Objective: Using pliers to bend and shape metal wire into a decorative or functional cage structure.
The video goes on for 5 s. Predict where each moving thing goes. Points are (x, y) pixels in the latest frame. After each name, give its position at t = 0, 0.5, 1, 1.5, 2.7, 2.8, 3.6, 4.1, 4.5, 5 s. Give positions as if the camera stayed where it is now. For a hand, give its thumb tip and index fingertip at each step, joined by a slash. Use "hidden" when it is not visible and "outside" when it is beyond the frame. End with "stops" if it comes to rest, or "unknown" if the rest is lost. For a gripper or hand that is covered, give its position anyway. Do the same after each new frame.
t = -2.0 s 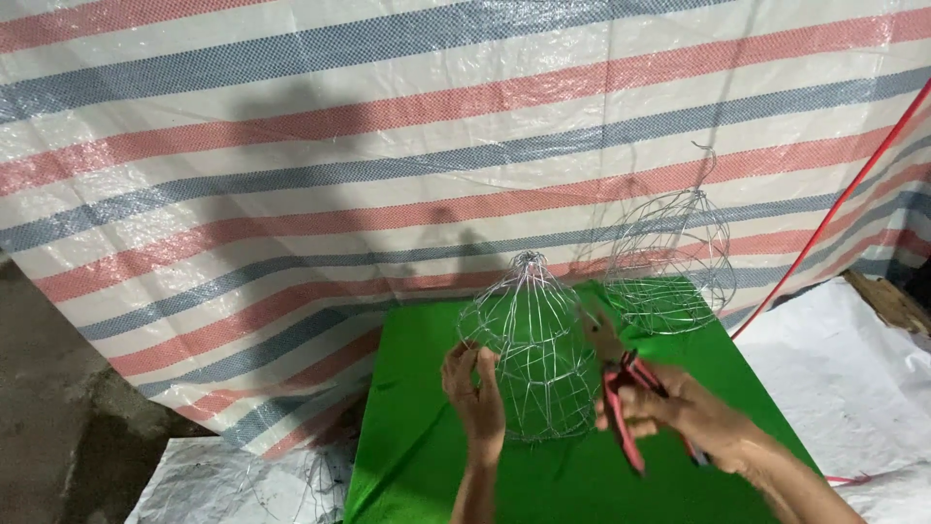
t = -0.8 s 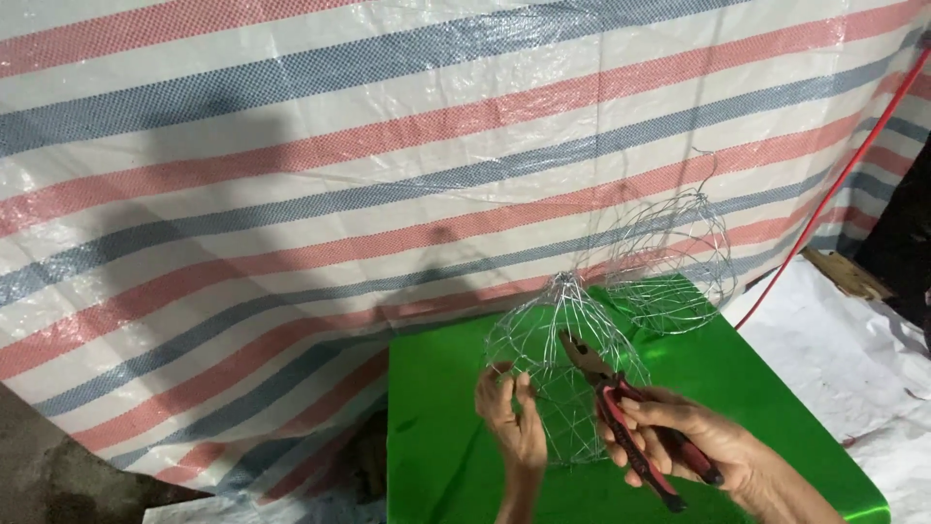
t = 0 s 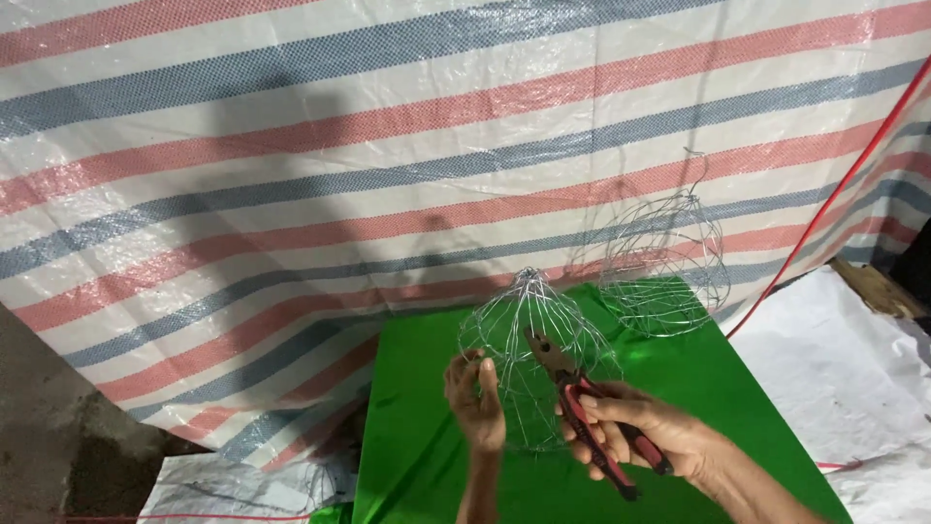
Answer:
red-handled pliers: (577, 393) (590, 393) (620, 395) (614, 395) (630, 344) (637, 345) (642, 370) (621, 362) (613, 355) (597, 352)
wire cage without hook: (535, 361) (538, 358) (532, 368) (538, 369) (556, 356) (551, 350) (532, 360) stops
left hand: (489, 362)/(493, 358) (497, 383)/(485, 360) (485, 382)/(483, 385) (477, 373)/(482, 373) (520, 330)/(508, 341) (501, 320)/(496, 329) (484, 321)/(479, 330) (511, 337)/(505, 330) (549, 343)/(540, 348) (539, 348)/(526, 349)
right hand: (584, 407)/(563, 415) (603, 408)/(578, 425) (636, 419)/(607, 433) (622, 431)/(608, 430) (634, 364)/(658, 366) (642, 372)/(666, 371) (651, 386)/(671, 400) (634, 380)/(653, 387) (626, 377)/(644, 378) (613, 368)/(625, 365)

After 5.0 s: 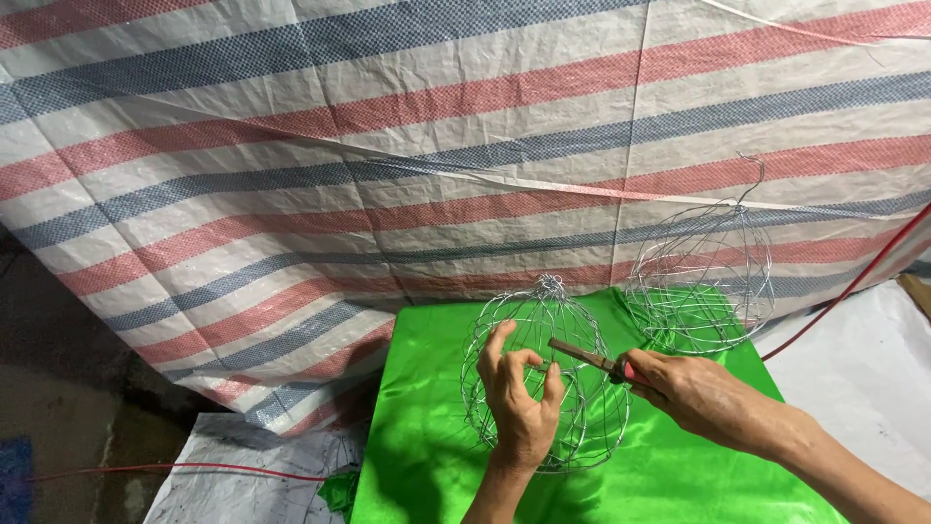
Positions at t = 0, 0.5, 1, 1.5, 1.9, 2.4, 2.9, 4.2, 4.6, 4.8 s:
red-handled pliers: (614, 368) (606, 366) (605, 368) (604, 370) (608, 351) (617, 349) (609, 346) (607, 365) (617, 379) (616, 379)
left hand: (551, 361)/(536, 362) (544, 356)/(518, 346) (540, 355)/(520, 343) (539, 355)/(512, 338) (540, 354)/(536, 332) (544, 340)/(542, 337) (548, 343)/(547, 342) (543, 340)/(543, 337) (553, 328)/(535, 315) (553, 328)/(535, 332)
right hand: (630, 388)/(643, 385) (612, 382)/(625, 383) (615, 378)/(626, 386) (614, 394)/(628, 395) (618, 375)/(631, 375) (630, 372)/(646, 368) (619, 369)/(637, 368) (606, 384)/(614, 399) (612, 397)/(611, 405) (612, 397)/(608, 406)

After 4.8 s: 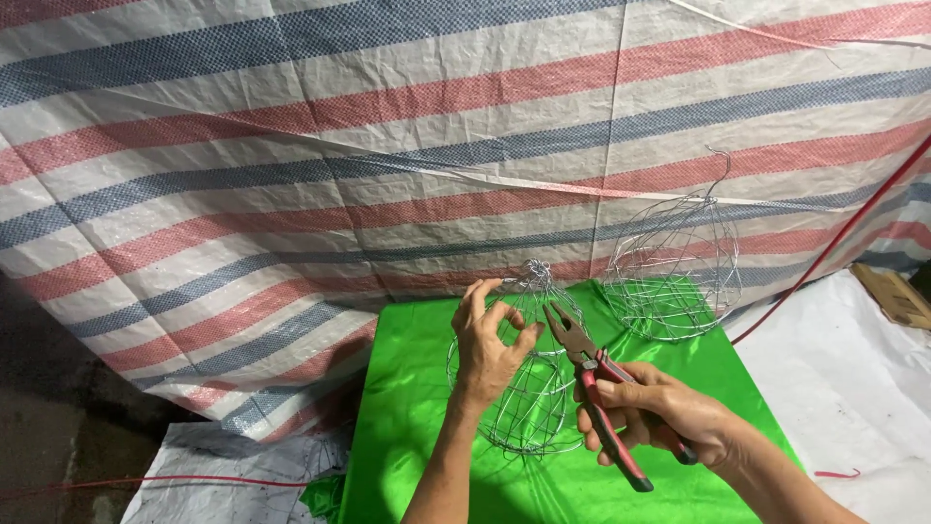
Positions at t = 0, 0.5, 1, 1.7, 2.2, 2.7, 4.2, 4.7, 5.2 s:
red-handled pliers: (598, 374) (609, 374) (598, 385) (588, 389) (580, 394) (581, 397) (628, 414) (597, 396) (592, 384)
left hand: (536, 325)/(518, 330) (543, 321)/(517, 335) (550, 332)/(526, 346) (550, 359)/(529, 354) (549, 381)/(533, 357) (547, 362)/(533, 358) (519, 324)/(509, 338) stops
right hand: (595, 392)/(591, 400) (604, 396)/(599, 408) (592, 405)/(589, 419) (577, 402)/(573, 414) (566, 415)/(550, 406) (567, 410)/(550, 411) (630, 443)/(620, 450) (591, 416)/(585, 422) (588, 404)/(585, 412)

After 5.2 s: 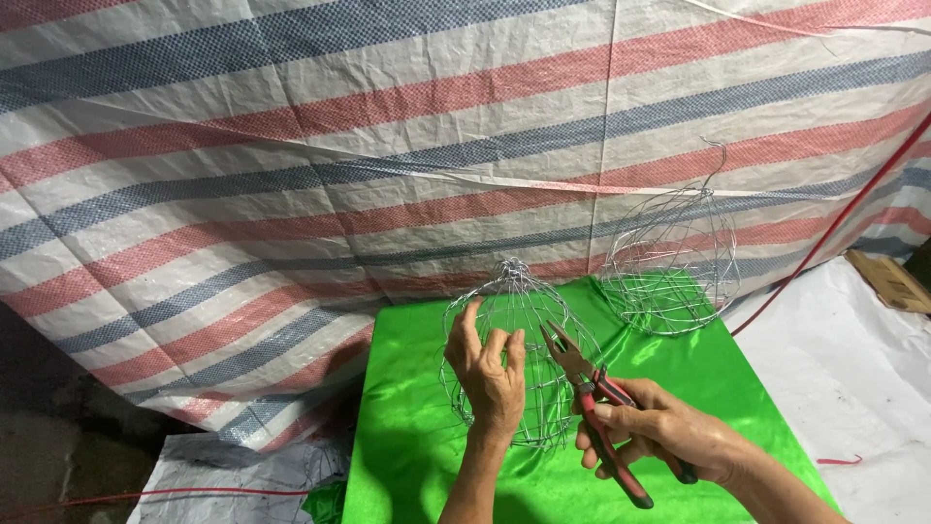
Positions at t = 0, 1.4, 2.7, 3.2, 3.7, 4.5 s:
red-handled pliers: (596, 390) (575, 386) (649, 395) (627, 394) (621, 370) (616, 367)
wire cage without hook: (518, 355) (521, 357) (537, 357) (546, 372) stops
left hand: (518, 332)/(511, 343) (521, 331)/(512, 346) (495, 320)/(491, 342) (508, 336)/(505, 349) (513, 353)/(526, 352) (553, 361)/(548, 362)
right hand: (592, 411)/(589, 418) (562, 400)/(555, 405) (649, 423)/(637, 430) (638, 418)/(656, 424) (637, 388)/(651, 394) (633, 387)/(642, 390)

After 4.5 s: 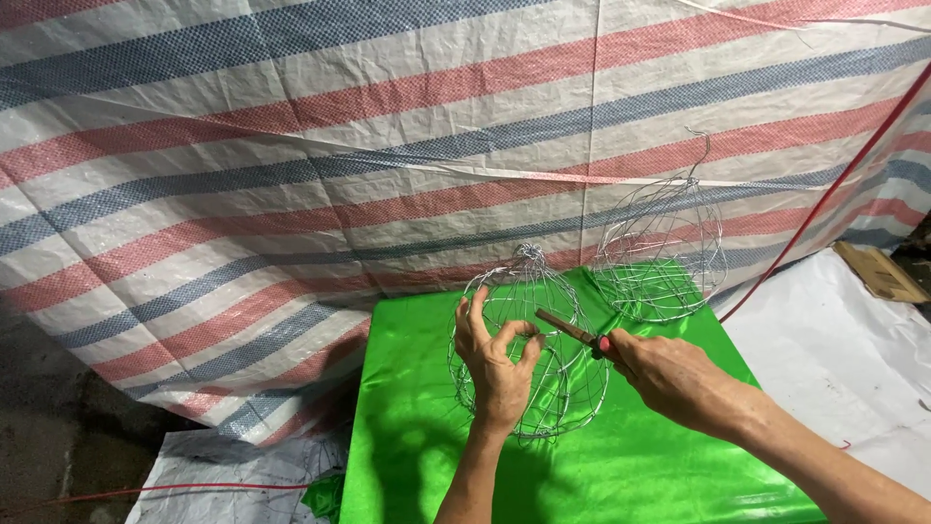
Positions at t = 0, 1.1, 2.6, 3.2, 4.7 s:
red-handled pliers: (599, 344) (623, 348) (615, 350) (625, 394) (594, 390)
left hand: (539, 338)/(533, 338) (543, 341)/(530, 340) (539, 335)/(528, 338) (504, 366)/(483, 348) (530, 372)/(519, 367)
right hand: (615, 361)/(623, 364) (641, 367)/(656, 367) (628, 364)/(640, 364) (630, 418)/(632, 432) (604, 402)/(618, 410)

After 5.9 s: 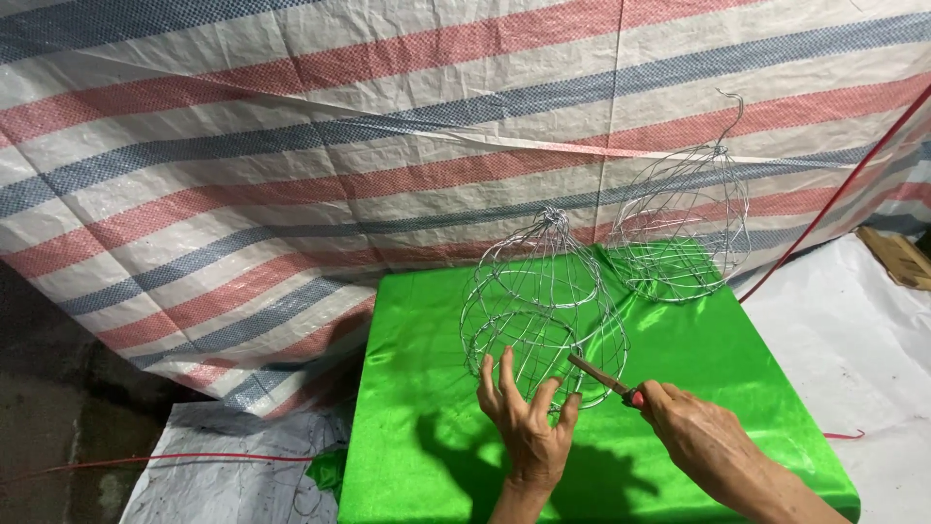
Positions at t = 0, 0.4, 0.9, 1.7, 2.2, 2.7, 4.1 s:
red-handled pliers: (628, 394) (625, 393) (621, 402) (713, 399) (625, 419) (596, 412) (591, 409)
left hand: (574, 393)/(556, 384) (563, 383)/(559, 396) (557, 386)/(557, 391) (533, 388)/(530, 384) (520, 373)/(508, 364) (523, 373)/(525, 372) (527, 373)/(523, 377)
right hand: (645, 412)/(655, 419) (643, 413)/(650, 419) (635, 423)/(640, 425) (711, 418)/(715, 436) (627, 448)/(621, 452) (600, 434)/(592, 439) (594, 428)/(581, 437)

